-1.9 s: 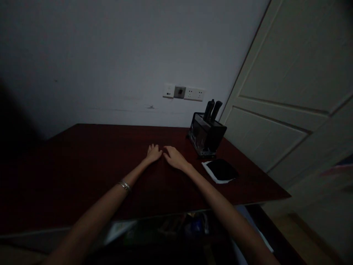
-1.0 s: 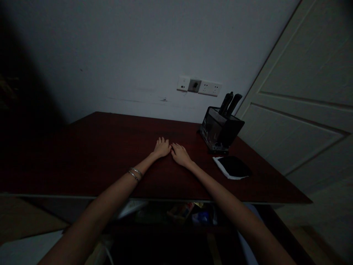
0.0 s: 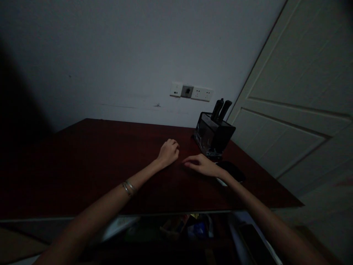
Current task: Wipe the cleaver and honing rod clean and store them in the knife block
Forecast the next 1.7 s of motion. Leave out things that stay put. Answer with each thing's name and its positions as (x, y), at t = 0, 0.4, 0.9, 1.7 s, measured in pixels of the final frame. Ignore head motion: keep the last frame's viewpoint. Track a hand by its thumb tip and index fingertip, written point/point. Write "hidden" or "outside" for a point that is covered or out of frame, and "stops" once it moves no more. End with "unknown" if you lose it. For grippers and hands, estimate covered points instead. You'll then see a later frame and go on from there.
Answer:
left hand: (176, 150)/(179, 149) (213, 175)/(217, 176) (218, 175)/(222, 177) (212, 172)/(214, 172)
right hand: (187, 164)/(183, 164) (240, 162)/(238, 164) (236, 167)/(239, 170) (231, 166)/(232, 163)

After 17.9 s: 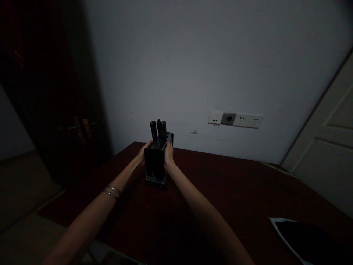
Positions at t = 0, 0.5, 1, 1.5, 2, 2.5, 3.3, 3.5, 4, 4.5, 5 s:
black cloth with white edge: (306, 241) (306, 241) (306, 241) (306, 241) (306, 241) (304, 235) (156, 206) (147, 207) (152, 211) (150, 206) (150, 206)
left hand: (153, 142)/(158, 142) (154, 142)/(158, 143) (142, 134)/(148, 134) (220, 141)/(227, 144) (286, 237)/(297, 239) (276, 227)/(283, 230) (136, 200)/(145, 206) (126, 201)/(134, 205) (145, 200)/(147, 204) (196, 183)/(198, 179) (201, 178)/(199, 171)

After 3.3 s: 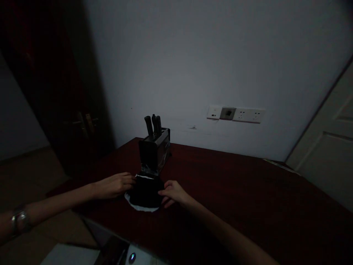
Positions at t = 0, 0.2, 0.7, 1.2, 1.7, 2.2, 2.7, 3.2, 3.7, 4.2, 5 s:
black cloth with white edge: (145, 193) (136, 194) (141, 197) (142, 189) stops
cleaver with black handle: (149, 128) (149, 128) (149, 128) (149, 128) (149, 128) (149, 128) (149, 128) (149, 128) (149, 129) (149, 125) (144, 111)
left hand: (127, 187)/(136, 193) (119, 188)/(127, 193) (137, 188)/(140, 192) (189, 176)/(192, 173) (196, 171)/(195, 165) (196, 172)/(195, 166) (199, 162)/(205, 159) (144, 124)/(142, 115) (152, 129)/(152, 127) (152, 125)/(152, 124) (147, 94)/(147, 94)
right hand: (157, 192)/(164, 187) (147, 193)/(155, 187) (156, 190)/(158, 187) (209, 180)/(204, 174) (227, 182)/(225, 177) stops

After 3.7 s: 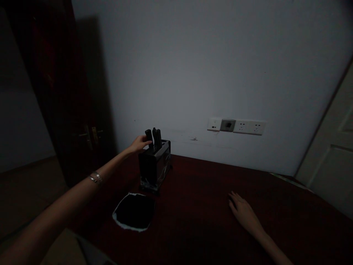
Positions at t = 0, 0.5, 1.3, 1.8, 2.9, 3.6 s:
cleaver with black handle: (150, 141) (150, 138) (146, 125) (136, 104) (228, 149) (230, 173)
left hand: (152, 142)/(153, 140) (152, 138)/(153, 137) (148, 111)/(149, 110) (138, 83)/(138, 81) (232, 154)/(230, 148) (229, 190)/(243, 187)
right hand: (229, 202)/(228, 195) (230, 202)/(228, 195) (230, 202)/(229, 195) (233, 195)/(231, 189) (239, 159)/(223, 169) (233, 166)/(228, 172)

